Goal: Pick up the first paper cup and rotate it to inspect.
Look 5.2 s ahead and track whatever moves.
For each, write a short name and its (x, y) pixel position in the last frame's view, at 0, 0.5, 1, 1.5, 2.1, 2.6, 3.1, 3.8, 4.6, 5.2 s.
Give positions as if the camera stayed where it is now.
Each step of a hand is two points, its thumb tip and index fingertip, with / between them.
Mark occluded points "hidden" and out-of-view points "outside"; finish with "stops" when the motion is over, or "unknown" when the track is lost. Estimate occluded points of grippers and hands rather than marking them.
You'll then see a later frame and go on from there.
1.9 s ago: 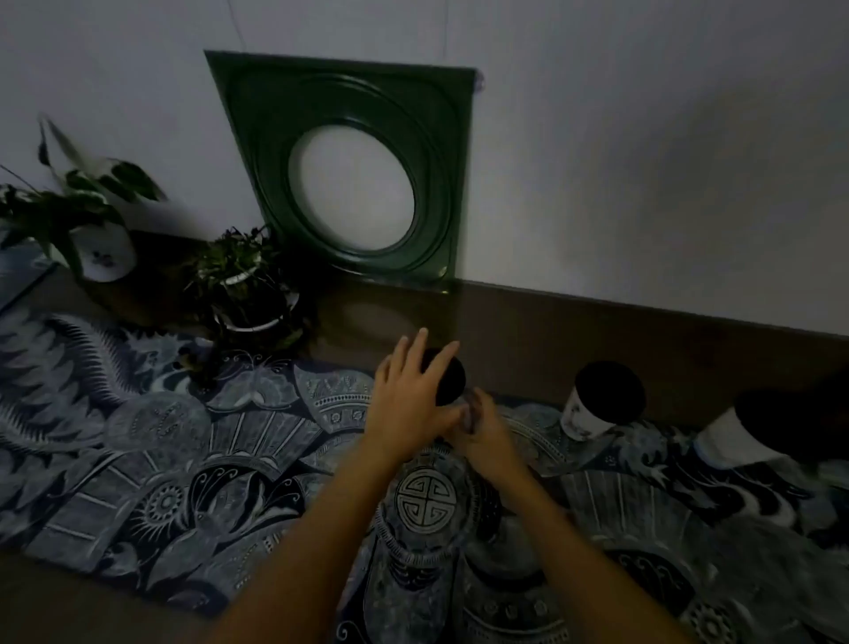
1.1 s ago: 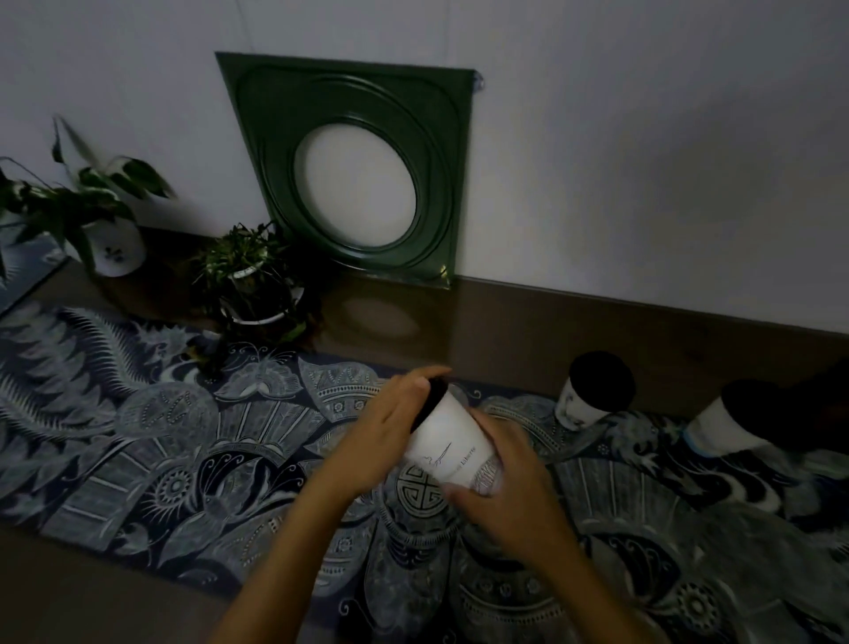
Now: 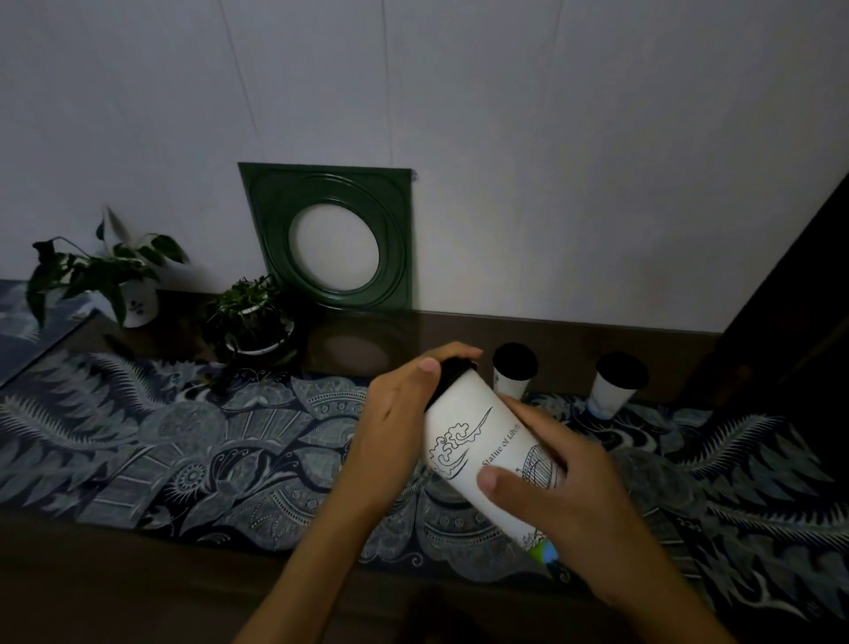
white printed paper cup with black lid: (488, 451) (488, 463) (474, 445) (487, 438) (491, 444) (492, 432) (487, 431) (490, 435) (496, 430) (494, 437)
left hand: (429, 355)/(476, 352) (451, 355)/(486, 349) (436, 347)/(466, 350) (428, 342)/(461, 342) (430, 337)/(464, 329) (429, 326)/(464, 315) (436, 326)/(469, 317) (428, 326)/(462, 321) (422, 322)/(464, 319) (412, 339)/(457, 345)
right hand: (483, 486)/(484, 399) (472, 512)/(484, 397) (462, 538)/(488, 396) (476, 478)/(500, 376) (503, 448)/(506, 387) (506, 459)/(500, 392) (485, 488)/(494, 377) (500, 483)/(506, 385) (536, 443)/(509, 399) (518, 457)/(511, 396)

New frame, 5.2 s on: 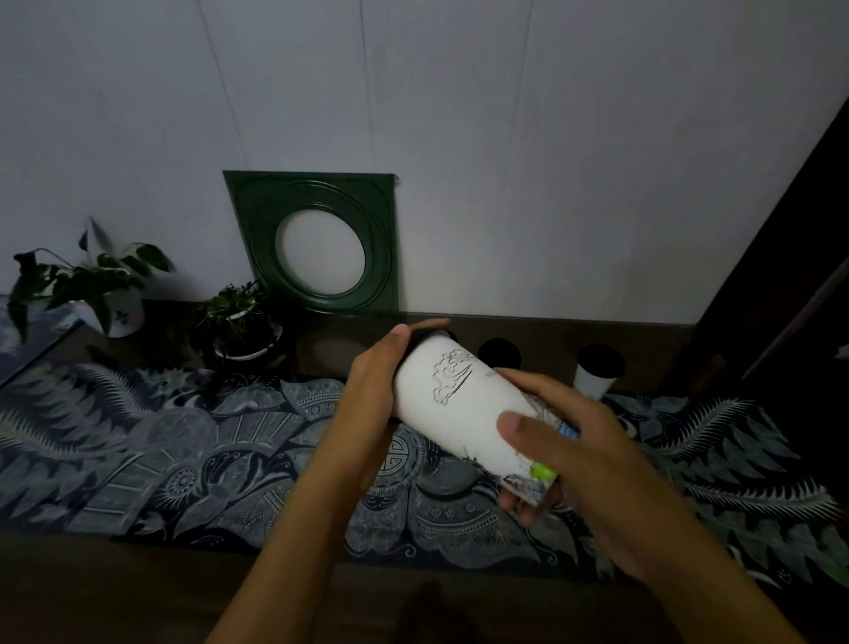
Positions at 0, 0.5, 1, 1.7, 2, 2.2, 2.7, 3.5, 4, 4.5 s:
white printed paper cup with black lid: (474, 412) (467, 408) (465, 408) (498, 373) (511, 353) (503, 329) (507, 331) (524, 327) (521, 332) (523, 325)
left hand: (396, 327)/(439, 332) (408, 321)/(446, 331) (407, 323)/(447, 335) (424, 342)/(468, 355) (464, 350)/(531, 377) (430, 333)/(484, 334) (447, 331)/(512, 351) (437, 329)/(509, 338) (450, 335)/(522, 353) (434, 342)/(471, 330)
right hand: (493, 422)/(487, 372) (472, 469)/(475, 366) (471, 480)/(474, 364) (519, 377)/(545, 291) (513, 296)/(512, 248) (515, 263)/(537, 239) (508, 272)/(533, 235) (529, 262)/(577, 222) (540, 273)/(538, 218) (522, 274)/(561, 239)

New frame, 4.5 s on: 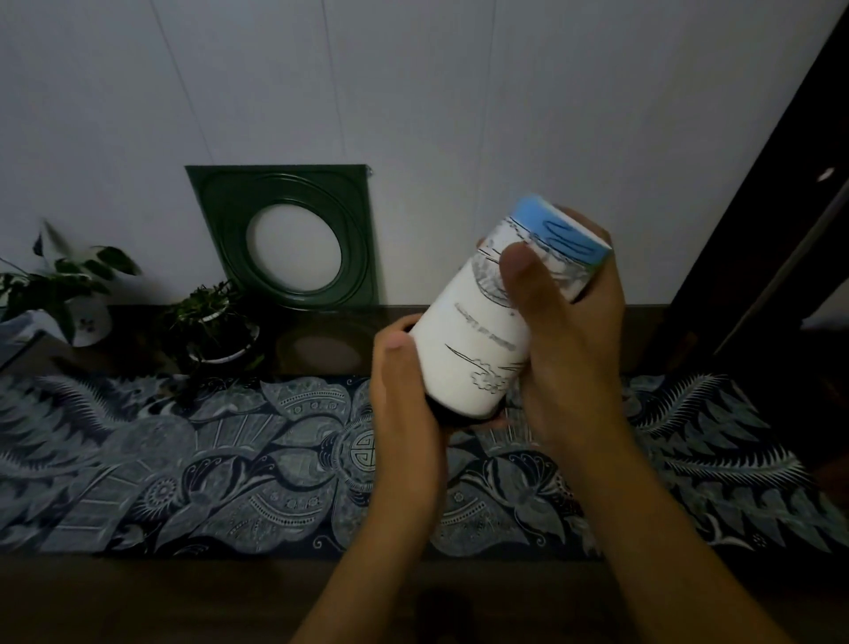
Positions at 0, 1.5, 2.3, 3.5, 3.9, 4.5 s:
white printed paper cup with black lid: (497, 312) (491, 317) (484, 332) (470, 335) (502, 346) (514, 349)
left hand: (408, 333)/(447, 320) (408, 331)/(487, 334) (420, 338)/(496, 363) (355, 328)/(408, 307) (383, 313)/(416, 284) (409, 323)/(455, 317)
right hand: (492, 259)/(532, 222) (504, 266)/(501, 225) (474, 290)/(486, 241) (483, 313)/(532, 243) (527, 342)/(575, 272) (557, 295)/(579, 265)

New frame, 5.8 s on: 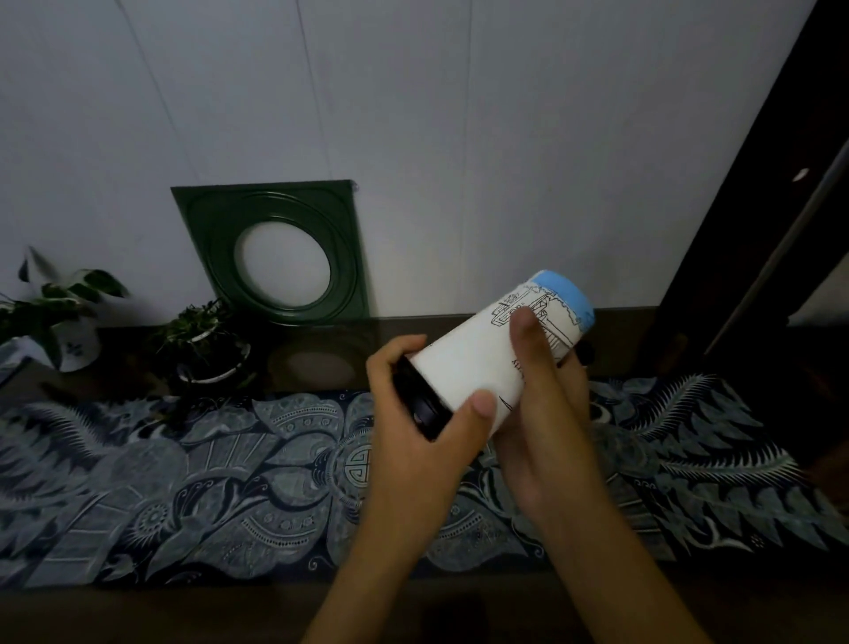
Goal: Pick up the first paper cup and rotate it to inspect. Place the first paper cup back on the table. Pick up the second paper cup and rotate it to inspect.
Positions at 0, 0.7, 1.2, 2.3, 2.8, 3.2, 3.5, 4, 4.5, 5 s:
white printed paper cup with black lid: (488, 356) (431, 385) (361, 536) (347, 611) (349, 624) stops
white printed paper cup with black lid: hidden hidden (471, 368) (471, 368) (471, 368) (471, 368) (471, 368) (475, 362) (457, 364) (448, 405)
left hand: (481, 399)/(430, 340) (356, 391)/(385, 374) (303, 543)/(323, 532) (292, 625)/(302, 617) (336, 520)/(317, 472) (441, 426)/(423, 387) (477, 380)/(460, 347) (489, 357)/(479, 337) (428, 329)/(448, 328) (405, 351)/(433, 345)
right hand: (516, 316)/(508, 301) (438, 420)/(454, 354) (371, 539)/(368, 520) (344, 612)/(344, 603) (402, 523)/(431, 464) (482, 430)/(512, 389) (475, 405)/(502, 378) (452, 381)/(465, 359) (454, 401)/(467, 349) (447, 453)/(462, 363)

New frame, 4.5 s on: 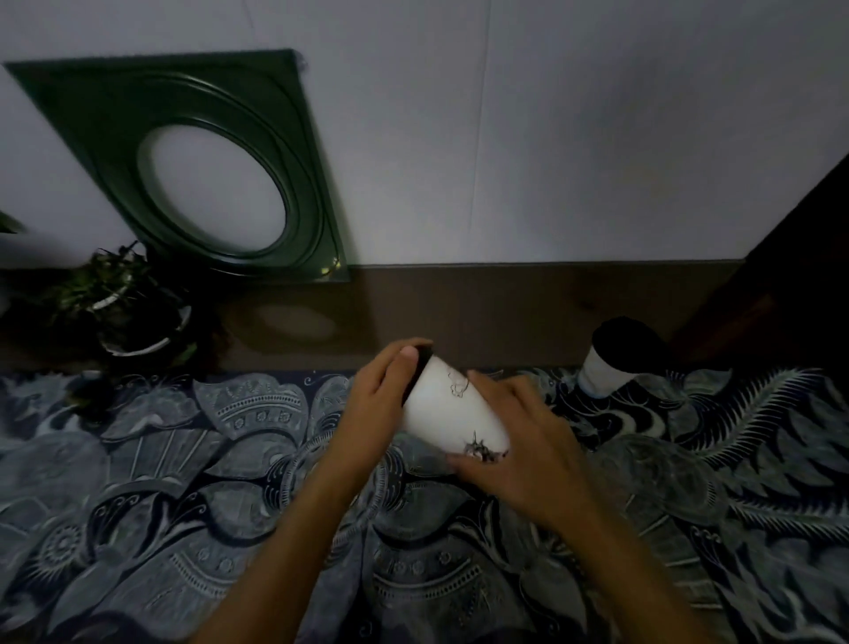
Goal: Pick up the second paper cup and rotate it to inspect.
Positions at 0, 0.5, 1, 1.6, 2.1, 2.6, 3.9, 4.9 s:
white printed paper cup with black lid: (452, 406) outside outside hidden hidden hidden outside hidden
left hand: (406, 347)/(441, 344) (292, 561)/(380, 502) outside unknown
right hand: (445, 470)/(472, 375) outside/(445, 584) unknown

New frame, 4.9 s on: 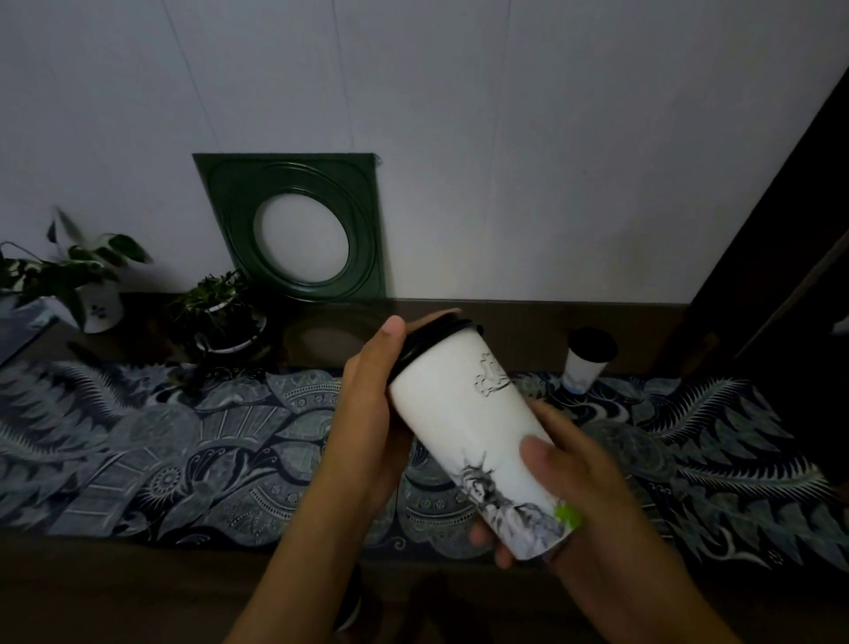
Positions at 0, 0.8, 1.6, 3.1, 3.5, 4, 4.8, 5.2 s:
white printed paper cup with black lid: (480, 438) (482, 433) (478, 443) (506, 397) (533, 363) (533, 356) (533, 340) (537, 345)
left hand: (406, 319)/(447, 322) (400, 328)/(444, 325) (416, 338)/(443, 367) (425, 345)/(470, 353) (444, 346)/(511, 364) (452, 343)/(531, 383) (433, 338)/(503, 349) (453, 341)/(530, 367)
right hand: (520, 462)/(486, 392) (517, 433)/(469, 415) (493, 472)/(487, 380) (528, 387)/(562, 303) (543, 302)/(598, 236) (545, 311)/(550, 229) (533, 292)/(582, 246) (530, 303)/(576, 226)

